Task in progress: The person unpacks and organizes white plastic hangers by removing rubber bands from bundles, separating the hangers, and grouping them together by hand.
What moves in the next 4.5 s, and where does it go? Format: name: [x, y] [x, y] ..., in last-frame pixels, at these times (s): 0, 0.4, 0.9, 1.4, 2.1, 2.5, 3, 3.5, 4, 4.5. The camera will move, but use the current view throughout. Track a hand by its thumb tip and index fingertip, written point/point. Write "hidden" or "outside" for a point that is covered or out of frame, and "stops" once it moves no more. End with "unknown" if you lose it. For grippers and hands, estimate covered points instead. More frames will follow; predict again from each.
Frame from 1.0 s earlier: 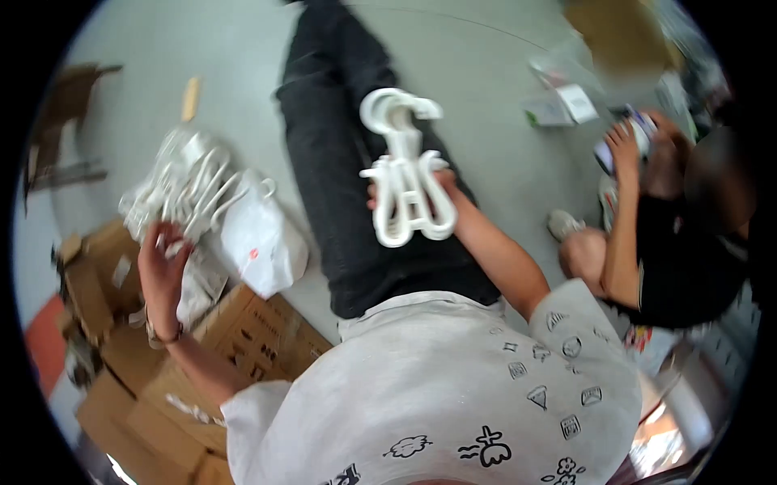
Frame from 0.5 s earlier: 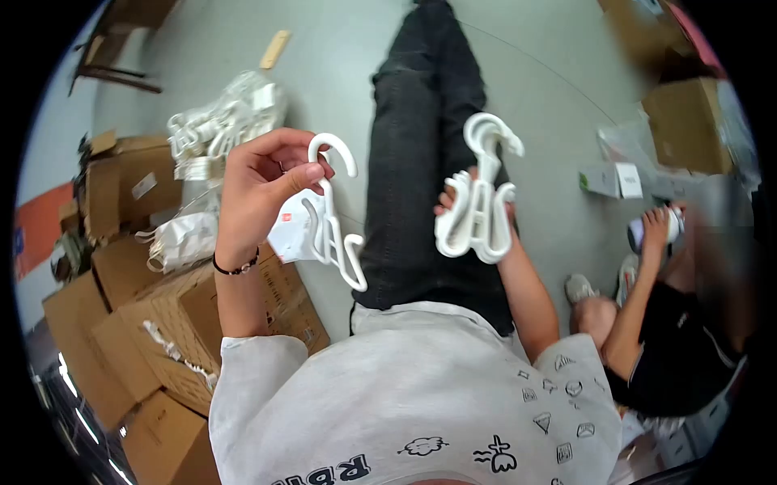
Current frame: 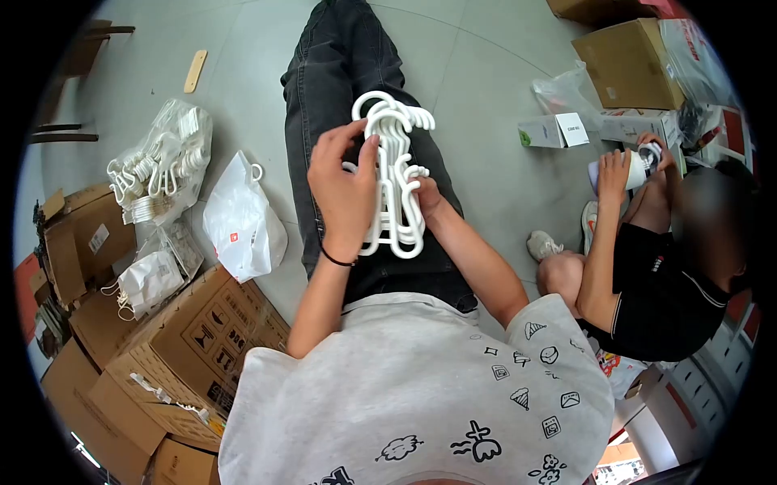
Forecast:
stack of white plastic hangers: [398, 182] [393, 173] [393, 180] [388, 196] [367, 223] [370, 235] [383, 260] [360, 310] [286, 318] [313, 217]
left hand: [371, 138]/[362, 122] [368, 134]/[357, 118] [395, 212]/[374, 208] [366, 202]/[345, 176] [359, 183]/[363, 162] [364, 202]/[372, 173] [392, 236]/[408, 211] [367, 297]/[378, 271] [248, 329]/[221, 294] [306, 153]/[286, 68]
right hand: [411, 182]/[376, 168] [402, 185]/[372, 174] [399, 193]/[372, 164] [391, 221]/[372, 182] [371, 261]/[350, 217] [370, 277]/[355, 237] [379, 299]/[362, 255] [372, 322]/[344, 280] [317, 328]/[260, 276] [313, 272]/[292, 149]

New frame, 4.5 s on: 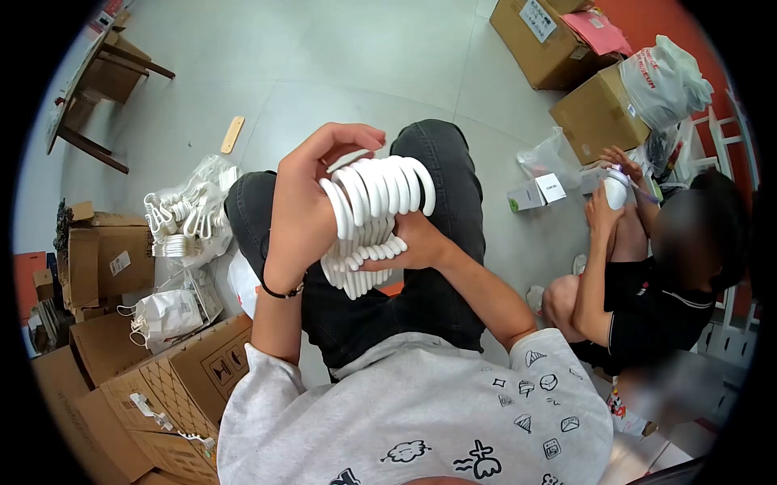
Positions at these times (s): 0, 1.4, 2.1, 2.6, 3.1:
stack of white plastic hangers: [370, 222] [364, 275] [325, 233] [340, 239] [339, 237]
left hand: [381, 179]/[376, 143] [347, 215]/[337, 187] [309, 240]/[282, 216] [299, 246]/[269, 221] [336, 303]/[315, 275]
right hand: [358, 272]/[352, 192] [384, 286]/[353, 266] [345, 242]/[303, 238] [363, 242]/[310, 232] [363, 233]/[313, 234]

